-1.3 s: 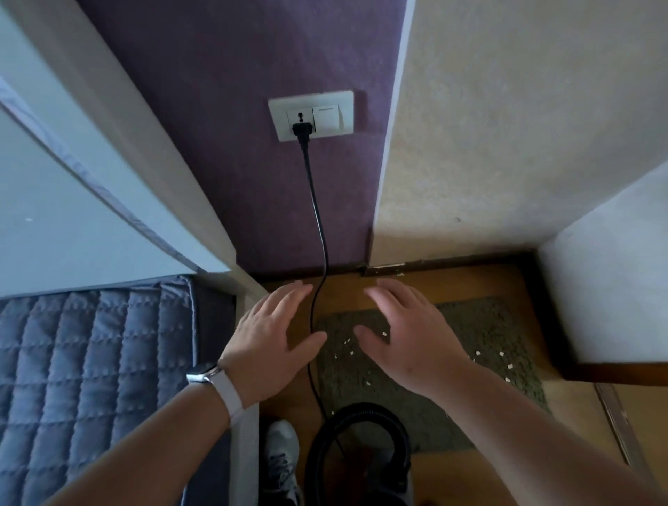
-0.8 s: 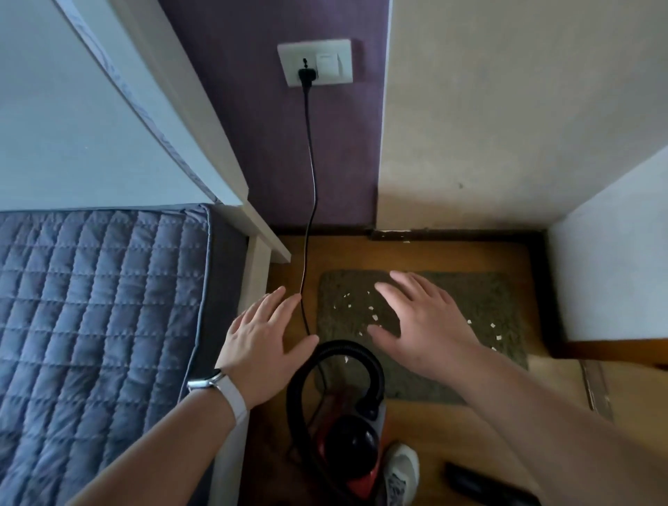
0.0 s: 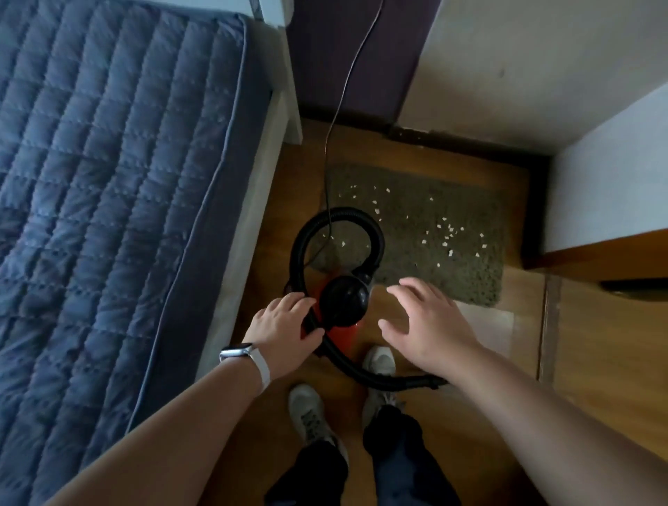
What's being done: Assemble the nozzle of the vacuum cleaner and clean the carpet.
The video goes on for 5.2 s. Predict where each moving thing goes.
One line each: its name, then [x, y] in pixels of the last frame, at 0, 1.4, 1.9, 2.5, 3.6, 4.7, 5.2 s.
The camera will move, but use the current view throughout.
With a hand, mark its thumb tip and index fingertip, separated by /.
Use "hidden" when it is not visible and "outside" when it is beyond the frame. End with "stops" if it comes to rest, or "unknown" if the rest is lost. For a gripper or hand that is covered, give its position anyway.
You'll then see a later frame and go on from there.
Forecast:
black vacuum hose with floor nozzle: [417, 382] [413, 399] [439, 374] [472, 346] [454, 342] [444, 321] [434, 319]
left hand: [324, 324]/[315, 293] [393, 392]/[379, 387] [422, 369]/[403, 367] [453, 358]/[446, 356] [418, 387]/[412, 372] [334, 348]/[319, 326] [338, 343]/[324, 320]
right hand: [380, 317]/[386, 285] [417, 377]/[412, 358] [438, 347]/[440, 343] [450, 332]/[458, 326] [443, 330]/[448, 330] [442, 321]/[444, 317] [431, 321]/[434, 315]

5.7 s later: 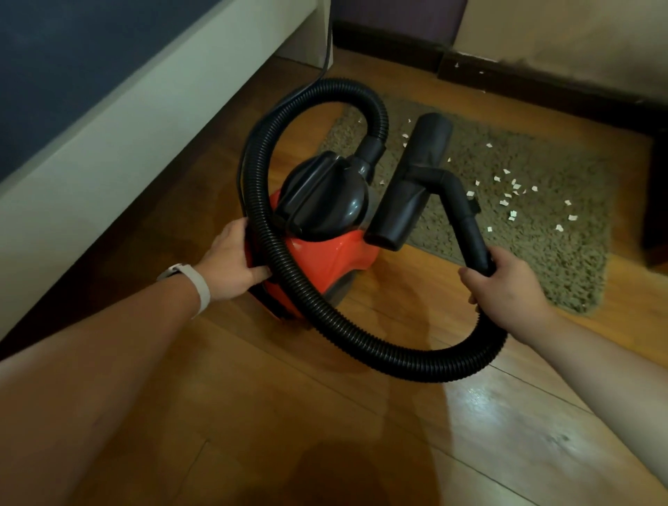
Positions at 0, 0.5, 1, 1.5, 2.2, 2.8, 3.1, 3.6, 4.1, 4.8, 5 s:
black vacuum hose with floor nozzle: [472, 243] [517, 240] [559, 226] [664, 182] [600, 185] [530, 197] [498, 181] [413, 157] [404, 117] [410, 138] [409, 145]
left hand: [278, 270]/[260, 218] [319, 298]/[299, 268] [350, 286]/[314, 246] [460, 178]/[445, 154] [454, 242]/[450, 226] [419, 252]/[419, 244] [389, 242]/[383, 233] [333, 224]/[338, 218] [369, 183]/[351, 179] [396, 207]/[376, 204] [396, 208]/[376, 207]
right hand: [463, 270]/[468, 260] [499, 266]/[505, 264] [527, 255]/[532, 255] [614, 221]/[623, 222] [580, 218]/[588, 216] [525, 225]/[530, 216] [490, 210]/[496, 201] [416, 182]/[417, 174] [410, 143]/[415, 135] [413, 158]/[415, 153] [412, 164]/[417, 160]

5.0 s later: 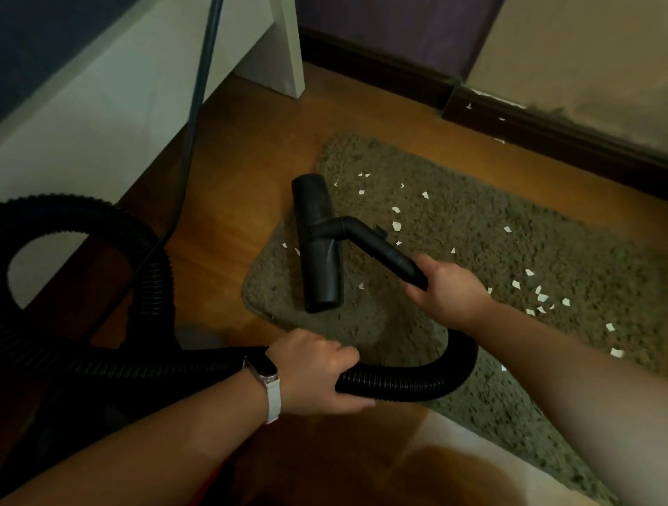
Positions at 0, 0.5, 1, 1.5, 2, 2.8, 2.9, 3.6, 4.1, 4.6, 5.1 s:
black vacuum hose with floor nozzle: [400, 264] [379, 271] [411, 265] [363, 255] [390, 267] [377, 255] [392, 260] [337, 248] [378, 253] [406, 249] [397, 190]
left hand: [373, 398]/[346, 369] [362, 392]/[337, 366] [364, 385]/[339, 359] [352, 377]/[327, 351] [352, 385]/[330, 357] [353, 375]/[330, 348] [353, 377]/[330, 350] [350, 373]/[324, 346] [352, 375]/[328, 346] [358, 364]/[337, 335] [352, 292]/[334, 270]
right hand: [403, 282]/[411, 272] [387, 290]/[394, 277] [415, 284]/[423, 276] [375, 268]/[377, 252] [398, 284]/[403, 274] [388, 270]/[392, 258] [401, 277]/[406, 264] [354, 261]/[349, 241] [392, 268]/[393, 247] [415, 267]/[420, 260] [400, 208]/[412, 205]

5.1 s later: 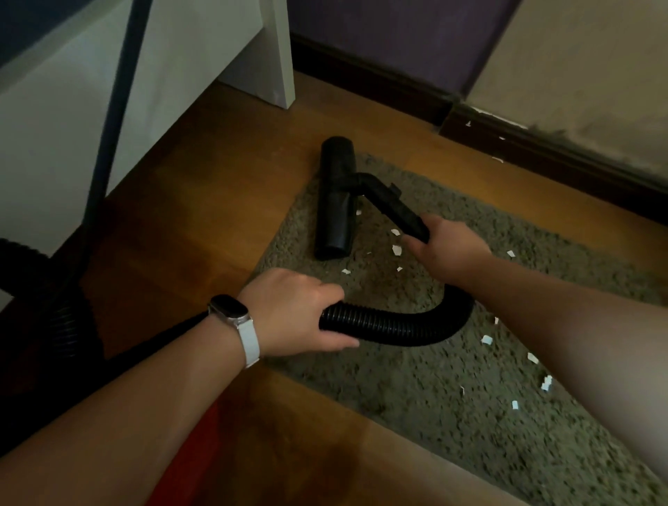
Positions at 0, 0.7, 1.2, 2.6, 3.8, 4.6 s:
black vacuum hose with floor nozzle: [404, 218] [445, 245] [445, 247] [452, 259] [447, 285] [425, 304]
left hand: [359, 339]/[335, 309] [372, 359]/[349, 330] [379, 357]/[352, 329] [377, 370]/[354, 338] [383, 389]/[365, 351] [381, 400]/[358, 360]
right hand: [404, 235]/[415, 231] [443, 265]/[451, 260] [441, 265]/[448, 258] [445, 277]/[453, 272] [444, 303]/[450, 294] [425, 324]/[430, 313]

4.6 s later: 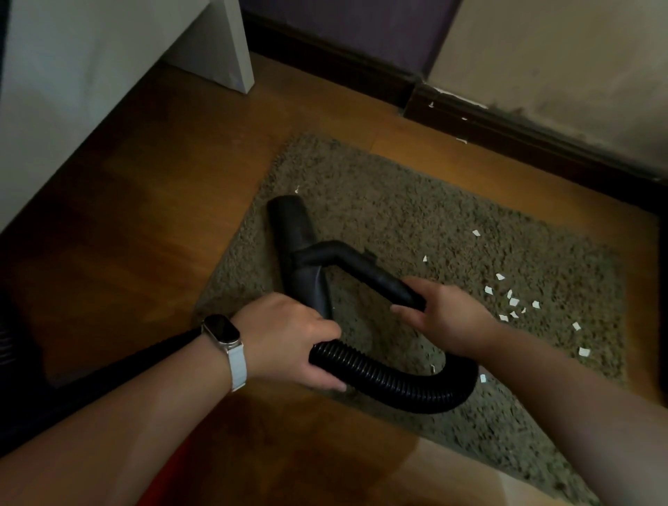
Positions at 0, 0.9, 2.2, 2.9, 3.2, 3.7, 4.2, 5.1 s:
black vacuum hose with floor nozzle: [390, 286] [395, 304] [360, 210] [361, 200] [426, 242] [543, 307] [543, 308] [569, 342]
left hand: [347, 383]/[325, 345] [354, 393]/[337, 354] [311, 320]/[288, 297] [321, 332]/[303, 304] [342, 356]/[320, 327] [438, 410]/[411, 370] [449, 414]/[424, 374] [467, 448]/[442, 405]
right hand: [392, 306]/[397, 294] [403, 321]/[399, 300] [363, 224]/[372, 222] [363, 215]/[376, 215] [418, 256]/[427, 260] [523, 321]/[525, 328] [518, 316]/[522, 323] [542, 351]/[546, 359]

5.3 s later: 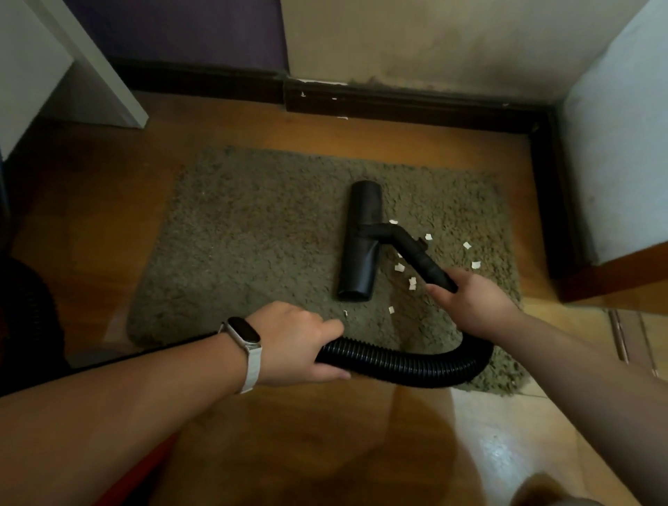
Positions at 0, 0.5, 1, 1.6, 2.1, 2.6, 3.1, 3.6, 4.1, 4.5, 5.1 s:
black vacuum hose with floor nozzle: [428, 268] [435, 277] [504, 300] [445, 284] [532, 345] [474, 344] [435, 332] [500, 327] [558, 359] [556, 349] [545, 290]
left hand: [349, 368]/[334, 338] [366, 362]/[346, 329] [406, 371]/[386, 338] [371, 359]/[353, 325] [443, 407]/[426, 369] [416, 420]/[403, 382] [387, 413]/[372, 376] [422, 413]/[403, 374] [470, 434]/[450, 397] [470, 422]/[452, 386] [448, 374]/[430, 346]
right hand: [425, 285]/[434, 289] [435, 294]/[441, 290] [490, 314]/[500, 321] [438, 298]/[444, 294] [520, 360]/[526, 356] [472, 359]/[471, 342] [437, 347]/[439, 333] [493, 342]/[495, 335] [546, 374]/[547, 365] [544, 364]/[547, 353] [530, 303]/[541, 310]

